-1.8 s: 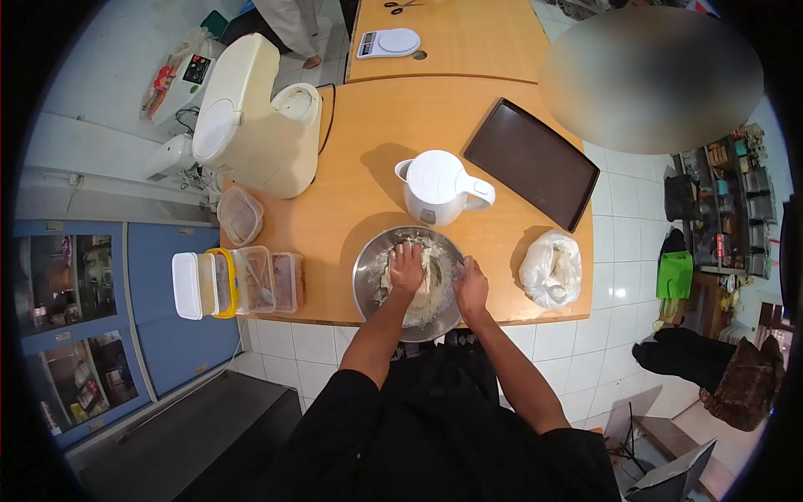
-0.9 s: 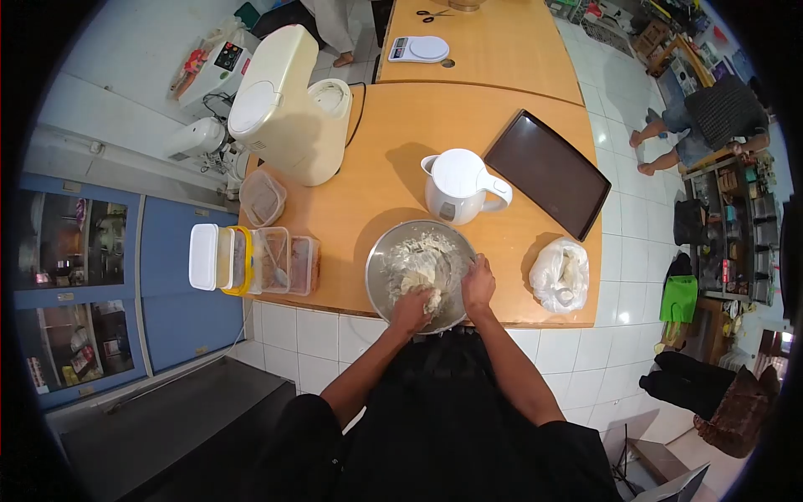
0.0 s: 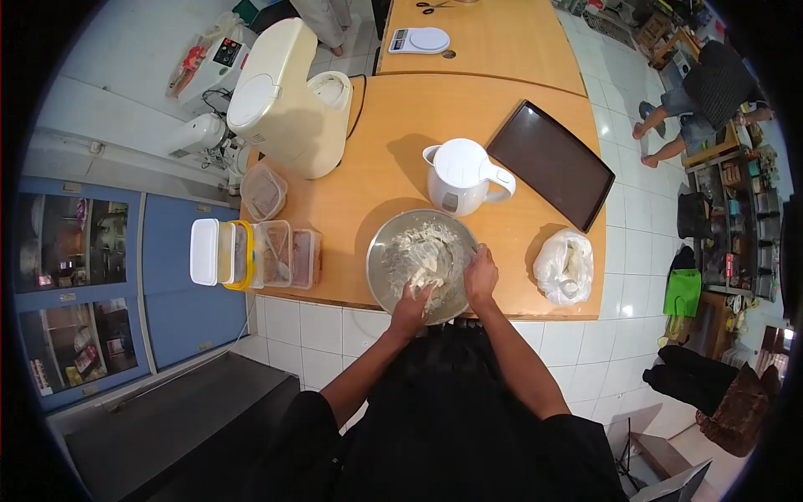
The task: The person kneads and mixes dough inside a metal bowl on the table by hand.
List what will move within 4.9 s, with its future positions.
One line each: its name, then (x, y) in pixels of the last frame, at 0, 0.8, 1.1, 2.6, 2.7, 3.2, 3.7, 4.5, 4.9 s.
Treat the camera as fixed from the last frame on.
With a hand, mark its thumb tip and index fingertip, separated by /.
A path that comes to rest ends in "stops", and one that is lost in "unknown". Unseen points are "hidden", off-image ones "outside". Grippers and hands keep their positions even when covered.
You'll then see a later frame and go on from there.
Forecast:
left hand: (425, 314)/(431, 283) (437, 300)/(448, 274) (434, 316)/(451, 288) (437, 278)/(429, 249) (435, 268)/(429, 243) (437, 284)/(431, 254) (423, 290)/(420, 260) (419, 298)/(433, 271) (434, 308)/(446, 290)

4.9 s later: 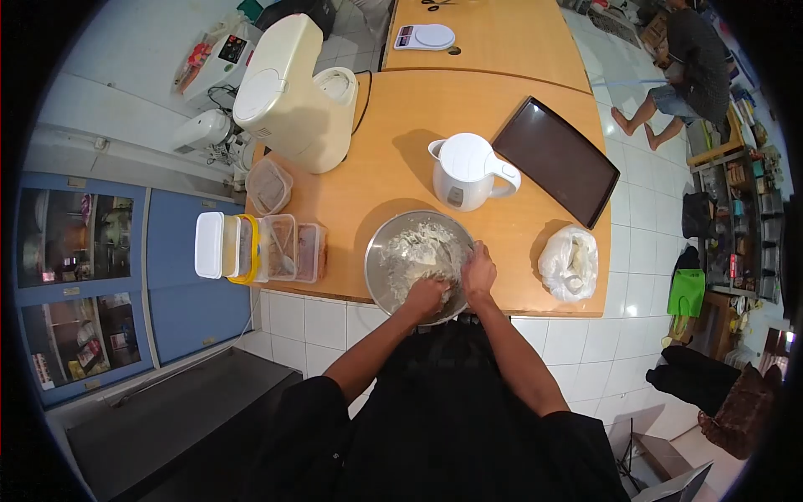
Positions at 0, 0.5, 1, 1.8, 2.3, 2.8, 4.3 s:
lump of pale dough: (429, 282) (427, 276) (430, 279) (432, 276) (426, 271) (425, 260) (430, 283)
left hand: (439, 303)/(450, 285) (432, 296)/(428, 265) (439, 288)/(440, 270) (446, 298)/(450, 277) (438, 281)/(433, 264) (428, 248)/(424, 231) (437, 312)/(450, 287)

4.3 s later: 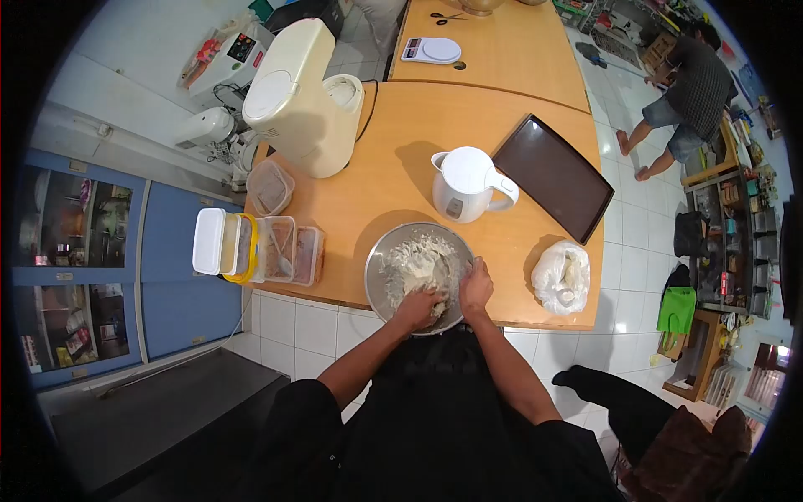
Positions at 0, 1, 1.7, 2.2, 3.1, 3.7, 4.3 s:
lump of pale dough: (425, 291) (428, 288) (429, 283) (426, 271) (418, 283) (426, 280) (426, 290)
left hand: (431, 321)/(445, 296) (441, 300)/(443, 269) (439, 292)/(436, 274) (434, 254)/(424, 238) (428, 307)/(434, 285) (431, 288)/(433, 267) (428, 318)/(441, 300)

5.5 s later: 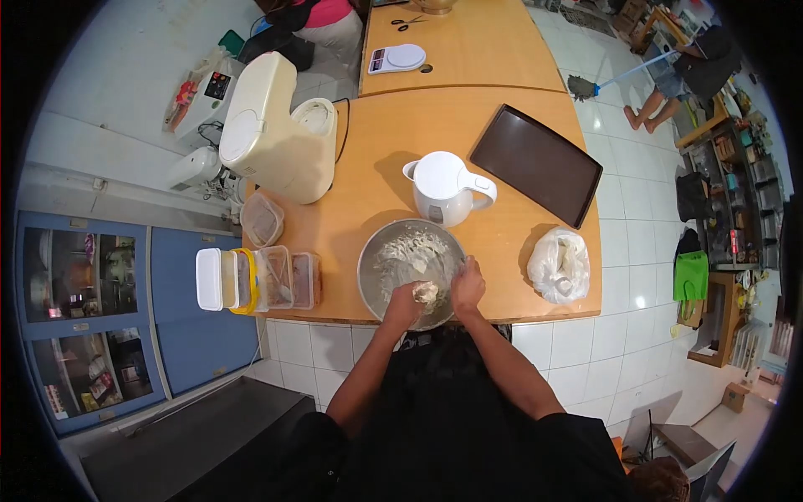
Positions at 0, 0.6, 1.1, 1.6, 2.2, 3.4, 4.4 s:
left hand: (423, 303)/(429, 284) (411, 295)/(416, 263) (424, 310)/(430, 281) (419, 306)/(437, 293) (407, 312)/(422, 284) (423, 299)/(422, 276) (425, 280)/(421, 260)

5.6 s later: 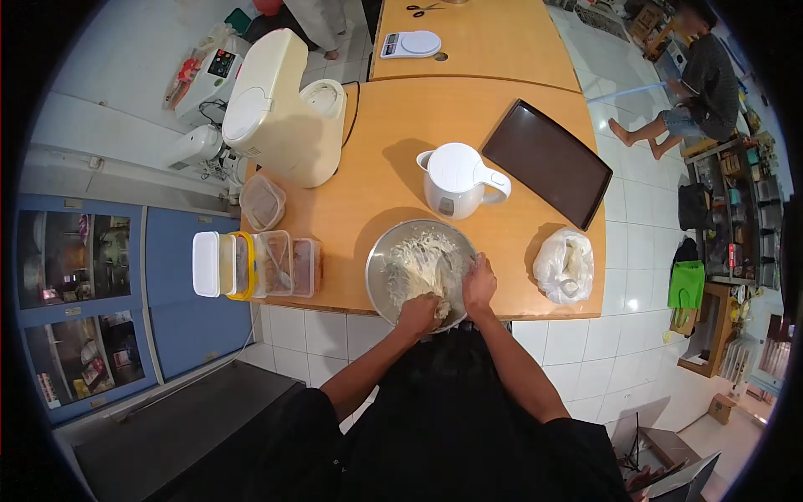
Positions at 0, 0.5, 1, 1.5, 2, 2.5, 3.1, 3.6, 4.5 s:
lump of pale dough: (427, 290) (425, 273) (426, 265) (425, 284) (427, 280) (426, 293) (429, 297) (429, 278) (431, 277)
left hand: (438, 317)/(439, 302) (427, 262)/(426, 251) (430, 274)/(432, 246) (437, 323)/(443, 298) (435, 292)/(441, 265) (426, 313)/(446, 288) (442, 316)/(445, 299) (433, 266)/(427, 255) (444, 283)/(428, 255)

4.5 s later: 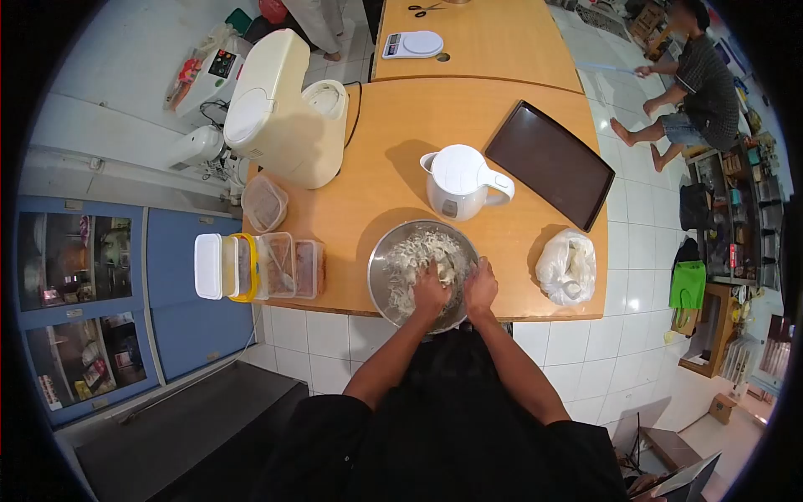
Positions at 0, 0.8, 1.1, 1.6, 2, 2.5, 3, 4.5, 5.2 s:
lump of pale dough: (434, 279) (432, 293) (433, 288) (435, 289) (434, 294) (438, 297) (428, 297) (437, 277) (433, 271)
left hand: (447, 284)/(431, 257) (438, 314)/(456, 286) (434, 305)/(450, 281) (448, 304)/(444, 269) (436, 317)/(446, 293) (439, 310)/(449, 287) (431, 326)/(442, 299) (445, 272)/(441, 260) (445, 277)/(438, 245)

